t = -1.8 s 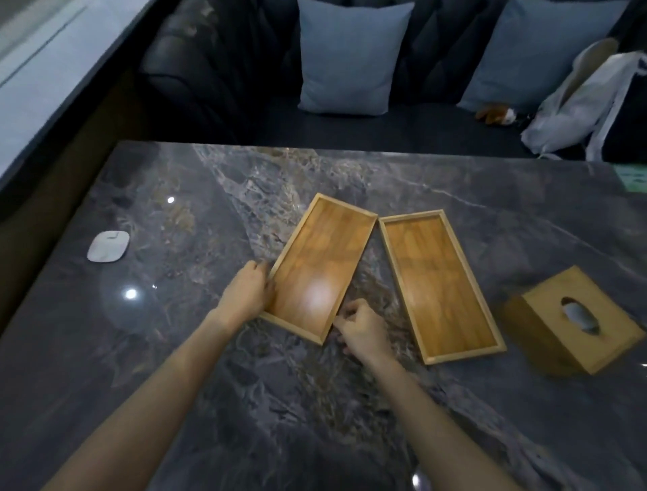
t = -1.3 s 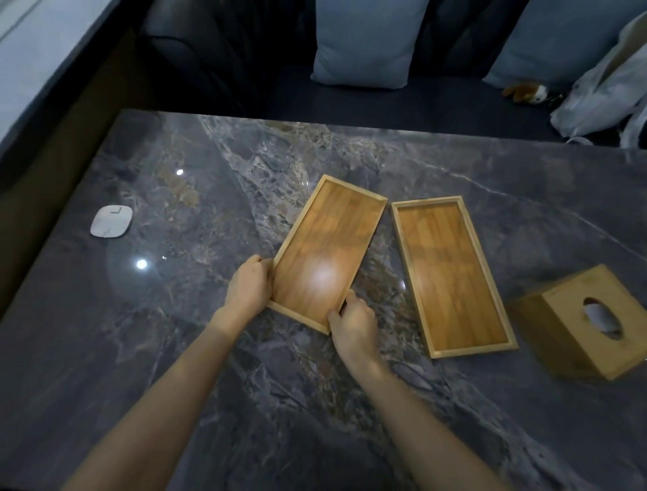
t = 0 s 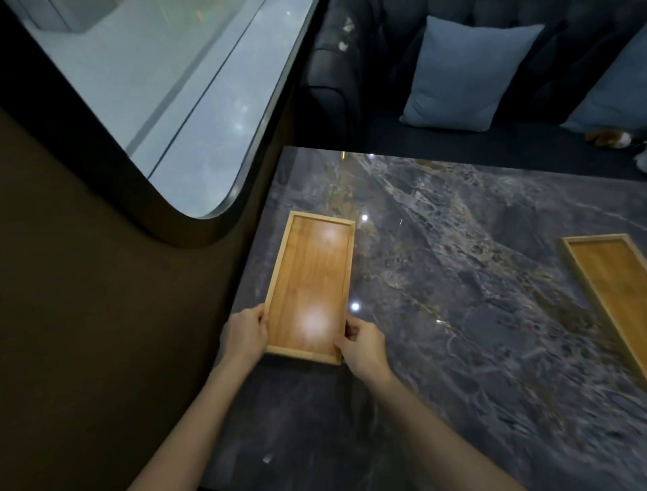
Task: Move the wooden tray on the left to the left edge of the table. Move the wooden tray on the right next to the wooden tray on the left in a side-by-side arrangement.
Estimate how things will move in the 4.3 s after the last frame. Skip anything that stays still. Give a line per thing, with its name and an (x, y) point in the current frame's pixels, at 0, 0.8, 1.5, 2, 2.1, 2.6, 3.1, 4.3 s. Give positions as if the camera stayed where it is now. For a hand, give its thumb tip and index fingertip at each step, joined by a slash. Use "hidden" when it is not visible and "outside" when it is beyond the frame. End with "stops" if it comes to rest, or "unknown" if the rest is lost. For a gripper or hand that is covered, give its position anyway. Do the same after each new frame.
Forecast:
rectangular wooden tray: (311, 285) (284, 281) stops
rectangular wooden tray: (622, 299) (622, 299) (622, 299) (622, 299) (622, 299) (622, 299) (622, 299) (597, 305)
left hand: (264, 312)/(267, 312) (238, 313)/(246, 322) (234, 315)/(238, 319) (235, 313)/(238, 319) (235, 313)/(238, 319) (269, 312)/(257, 291) (480, 303)/(486, 316) (616, 329)/(593, 324)
right hand: (337, 335)/(329, 321) (313, 323)/(309, 322) (304, 325)/(304, 317) (303, 325)/(302, 317) (301, 326)/(302, 320) (337, 328)/(340, 316) (571, 317)/(560, 310) outside

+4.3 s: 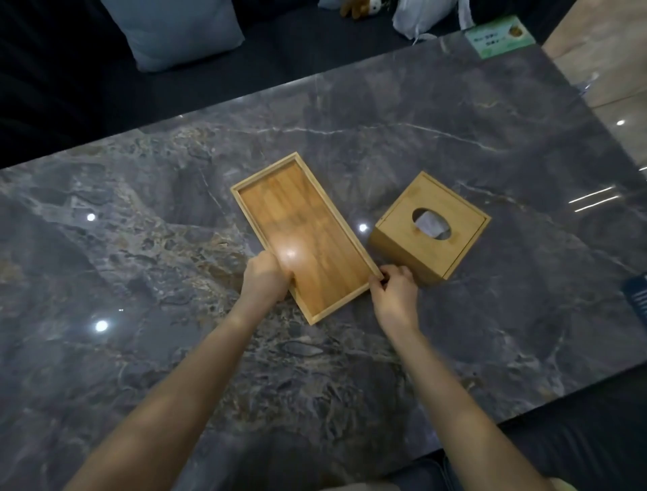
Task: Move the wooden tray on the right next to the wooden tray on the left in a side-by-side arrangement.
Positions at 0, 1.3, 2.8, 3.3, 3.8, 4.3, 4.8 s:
rectangular wooden tray: (305, 236) (156, 278) outside outside outside outside outside
left hand: (287, 271)/(276, 272) (144, 312)/(136, 308) outside outside outside outside outside
right hand: (375, 275)/(378, 271) (226, 288)/(230, 273) (41, 388)/(49, 377) (41, 391)/(53, 374) (44, 391)/(56, 374) (39, 392)/(52, 367) (36, 398)/(52, 369)

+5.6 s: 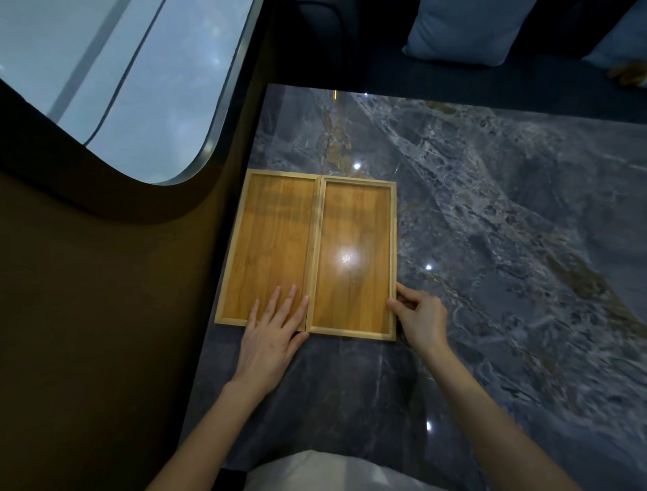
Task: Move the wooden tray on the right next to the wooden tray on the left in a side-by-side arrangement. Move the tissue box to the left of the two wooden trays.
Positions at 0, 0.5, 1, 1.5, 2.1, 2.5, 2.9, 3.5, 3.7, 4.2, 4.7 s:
wooden tissue box: hidden hidden hidden outside outside outside outside outside outside (478, 284) (269, 376)
left hand: (305, 336)/(305, 298) (305, 337)/(303, 302) (308, 329)/(306, 291) (402, 261)/(389, 260) outside outside outside outside outside (457, 302)/(459, 297) (223, 398)/(217, 371)
right hand: (390, 298)/(397, 281) (391, 298)/(397, 281) (392, 298)/(398, 281) (484, 301)/(476, 306) outside outside outside outside outside (528, 321)/(518, 279) (302, 418)/(303, 364)

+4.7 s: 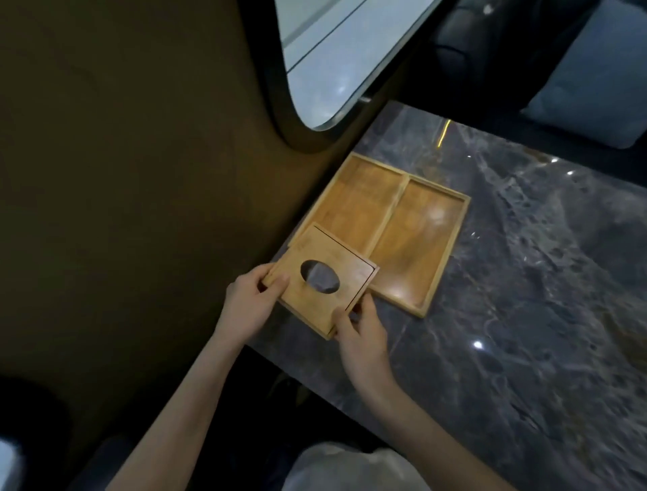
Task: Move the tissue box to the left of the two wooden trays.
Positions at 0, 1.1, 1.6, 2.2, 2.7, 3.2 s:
wooden tissue box: (319, 279) (282, 282) (281, 279) (271, 269) stops
left hand: (287, 273)/(286, 261) (244, 283)/(230, 284) (255, 291)/(262, 289) (246, 281)/(253, 280) (247, 280)/(256, 281) (256, 263)/(250, 297)
right hand: (336, 307)/(349, 278) (304, 300)/(314, 282) (330, 266)/(324, 261) (318, 255)/(308, 251) (318, 254)/(315, 251) (348, 239)/(339, 240)

